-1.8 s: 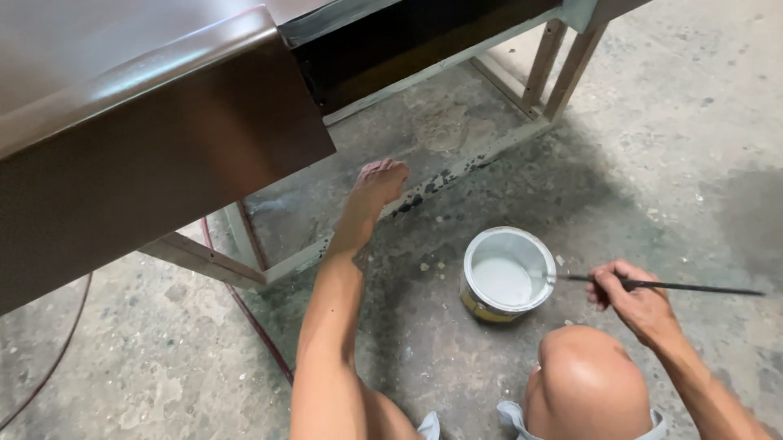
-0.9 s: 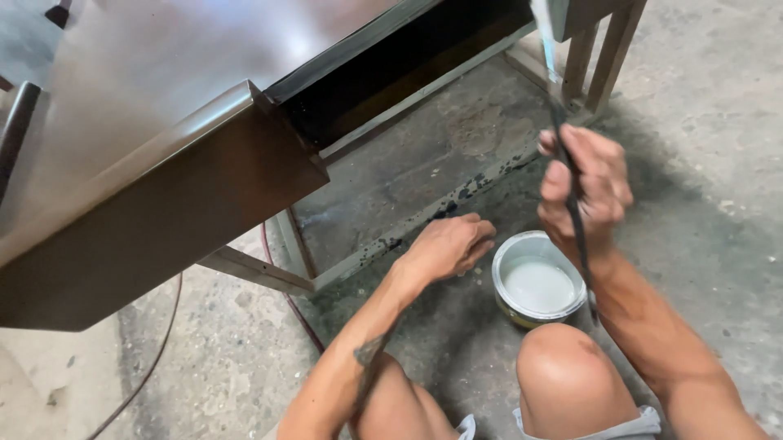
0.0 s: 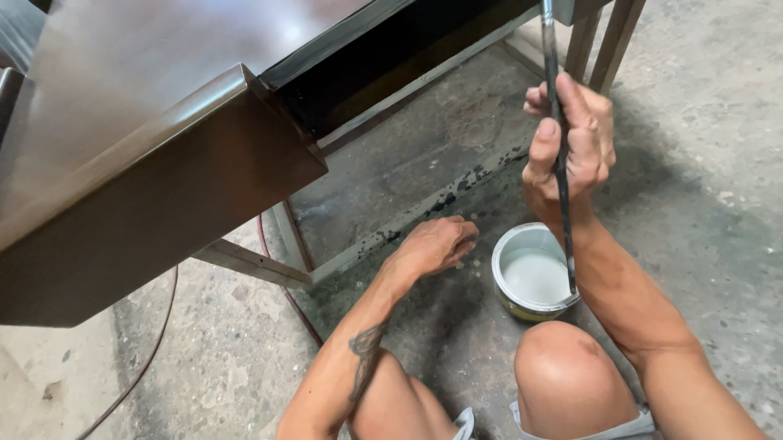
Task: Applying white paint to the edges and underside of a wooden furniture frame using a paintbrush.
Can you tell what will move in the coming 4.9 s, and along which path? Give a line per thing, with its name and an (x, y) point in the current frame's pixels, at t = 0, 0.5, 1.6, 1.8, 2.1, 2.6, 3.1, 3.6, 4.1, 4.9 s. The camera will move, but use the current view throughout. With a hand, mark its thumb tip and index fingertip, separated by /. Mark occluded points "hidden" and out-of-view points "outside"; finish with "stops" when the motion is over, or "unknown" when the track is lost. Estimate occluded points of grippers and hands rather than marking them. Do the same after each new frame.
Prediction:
long black-handled paintbrush: (558, 134) (547, 133) (556, 126) (551, 129) (541, 131) (517, 141) (483, 157) (460, 160) (439, 163) (453, 180)
right hand: (550, 126)/(559, 84) (538, 121)/(548, 78) (549, 111)/(560, 69) (541, 116)/(552, 74) (534, 123)/(544, 81) (508, 141)/(514, 100) (476, 162)/(477, 123) (450, 173)/(450, 126) (430, 178)/(428, 133) (459, 221)/(461, 177)

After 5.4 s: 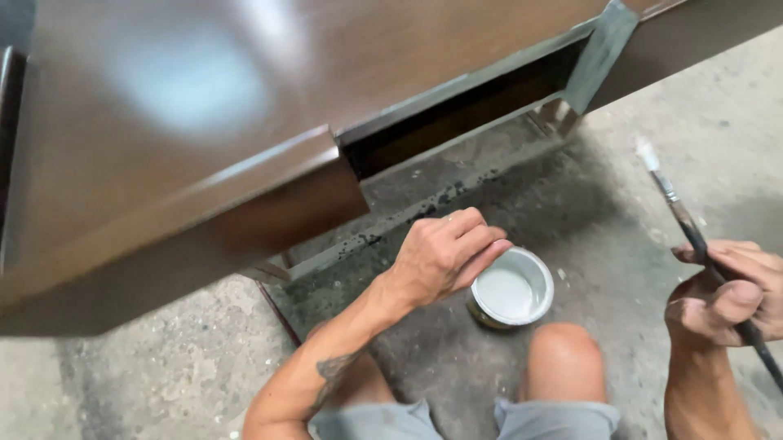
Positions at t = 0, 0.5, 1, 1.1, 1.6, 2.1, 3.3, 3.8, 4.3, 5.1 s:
long black-handled paintbrush: (710, 263) (706, 248) (555, 99) (552, 103) (412, 142) (634, 201) (656, 215) (652, 212) stops
left hand: (503, 243)/(494, 236) (521, 230)/(532, 190) (418, 310)/(427, 306) (406, 319)/(415, 314) (406, 321)/(415, 311) (436, 294)/(428, 295) (530, 106)/(566, 69) (599, 88)/(588, 73) (576, 86)/(552, 73) (563, 107)/(547, 83)
right hand: (750, 286)/(718, 257) (669, 210)/(641, 193) (562, 129)/(545, 116) (554, 127)/(551, 106) (433, 185)/(382, 108) (602, 161)/(588, 209) (643, 192)/(617, 218) (642, 188)/(615, 218) (646, 186)/(620, 215) (645, 183)/(619, 212)

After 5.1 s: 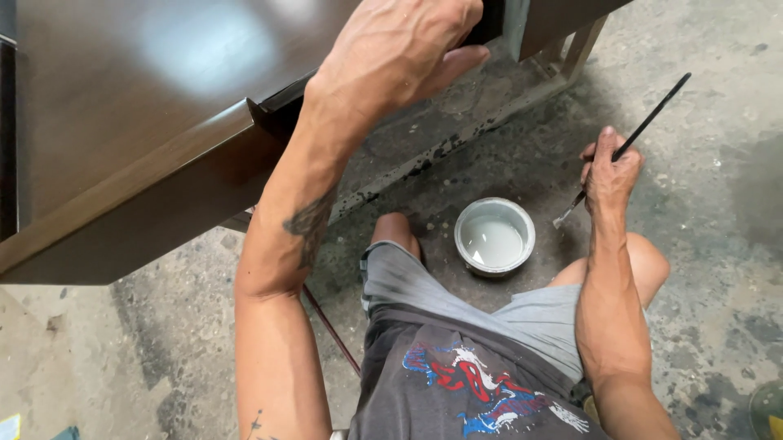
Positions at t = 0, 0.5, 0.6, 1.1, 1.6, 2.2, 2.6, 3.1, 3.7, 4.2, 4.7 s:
long black-handled paintbrush: (621, 149) (631, 144) (627, 151) (606, 189) (460, 197) (465, 198) (403, 192) (376, 194) (380, 196) (445, 176) (446, 186)
right hand: (612, 124)/(588, 155) (622, 122)/(596, 150) (628, 120)/(604, 149) (619, 186)/(611, 169) (455, 201)/(474, 184) (454, 189)/(477, 182) (389, 185)/(404, 171) (352, 182)/(368, 168) (355, 183)/(369, 169) (423, 149)/(436, 140) (425, 163)/(440, 153)

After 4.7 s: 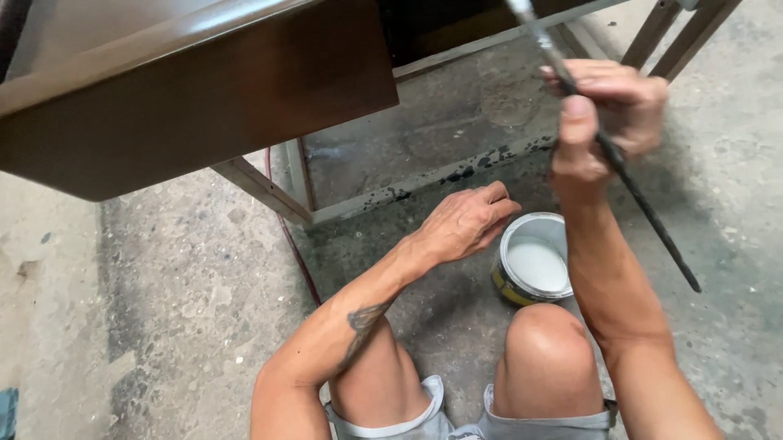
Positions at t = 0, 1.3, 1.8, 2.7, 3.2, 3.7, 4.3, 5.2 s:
long black-handled paintbrush: (597, 134) (627, 133) (623, 129) (530, 141) (511, 133) (523, 131) (515, 121) (536, 119)
left hand: (509, 220)/(518, 208) (510, 225)/(518, 214) (506, 228)/(514, 219) (502, 216)/(503, 213) (496, 215)/(498, 212) (497, 217)/(502, 213) (492, 219)/(495, 216) (490, 218)/(493, 216)
right hand: (581, 95)/(599, 89) (639, 83)/(664, 56) (640, 62)/(663, 34) (504, 112)/(518, 98) (473, 98)/(484, 88) (490, 101)/(505, 87) (483, 88)/(494, 76) (511, 88)/(524, 71)

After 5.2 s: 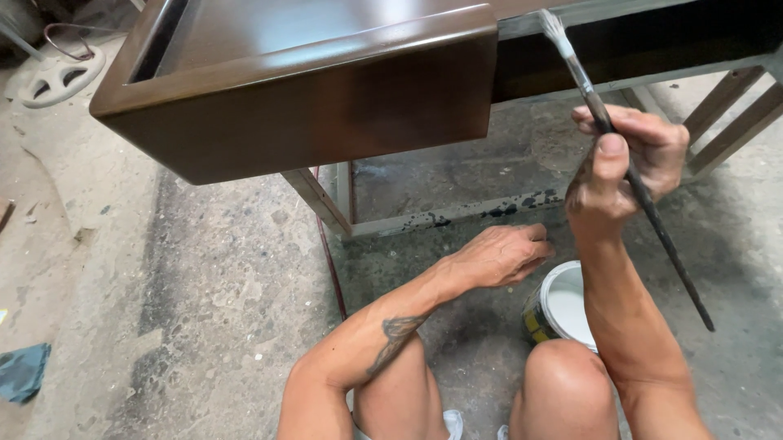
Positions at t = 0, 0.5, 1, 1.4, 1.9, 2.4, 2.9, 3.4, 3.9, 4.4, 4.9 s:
long black-handled paintbrush: (626, 169) (617, 165) (649, 170) (625, 165) (720, 160) (656, 170) outside outside outside (767, 227) (674, 244)
left hand: (544, 258)/(546, 256) (543, 260)/(538, 260) (545, 259)/(539, 261) (543, 261)/(548, 260) (540, 263)/(538, 263) (547, 264)/(543, 264) (532, 283)/(533, 280) (494, 285)/(484, 288) (473, 265)/(456, 271) (391, 323)/(413, 326) (448, 409)/(430, 402)
right hand: (607, 137)/(619, 123) (596, 132)/(609, 117) (635, 137)/(647, 126) (607, 133)/(620, 122) (719, 135)/(721, 122) (636, 135)/(645, 126) outside (768, 293)/(774, 295) (750, 277)/(750, 267) (701, 218)/(696, 206) (631, 245)/(614, 244)

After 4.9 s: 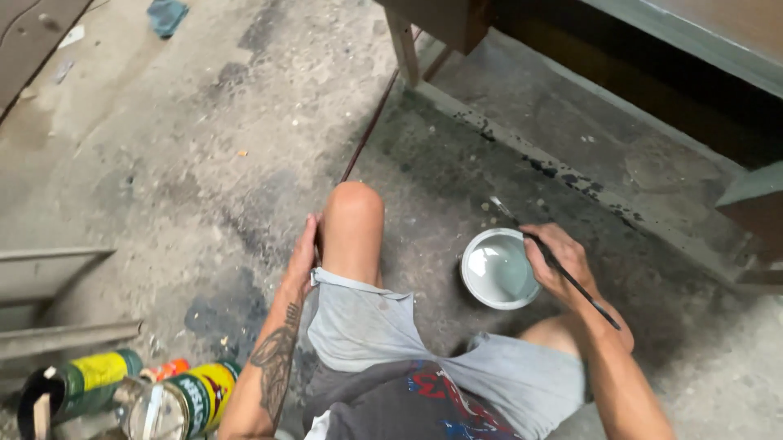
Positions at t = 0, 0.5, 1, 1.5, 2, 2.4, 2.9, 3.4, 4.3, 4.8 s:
long black-handled paintbrush: (554, 263) (545, 293) (554, 297) (543, 286) (529, 280) (508, 268) (533, 284) (560, 330) (595, 262) (620, 248)
open can of white paint: (500, 269) (500, 269) (500, 269) (500, 269) (500, 269) (500, 269) (509, 253) (506, 247) (504, 246) (512, 251)
left hand: (322, 213)/(329, 210) (400, 171)/(406, 193) (566, 111)/(546, 117) (474, 146)/(460, 151) (385, 199)/(383, 179) (446, 248)/(445, 243) (473, 240)/(481, 218) (476, 215)/(486, 211) (474, 215)/(487, 212) (481, 201)/(485, 203)
right hand: (529, 239)/(521, 229) (528, 272)/(528, 259) (532, 276)/(530, 273) (523, 270)/(516, 266) (519, 270)/(522, 277) (497, 262)/(504, 269) (519, 274)/(519, 274) (544, 309)/(541, 305) (583, 243)/(569, 254) (611, 243)/(600, 233)

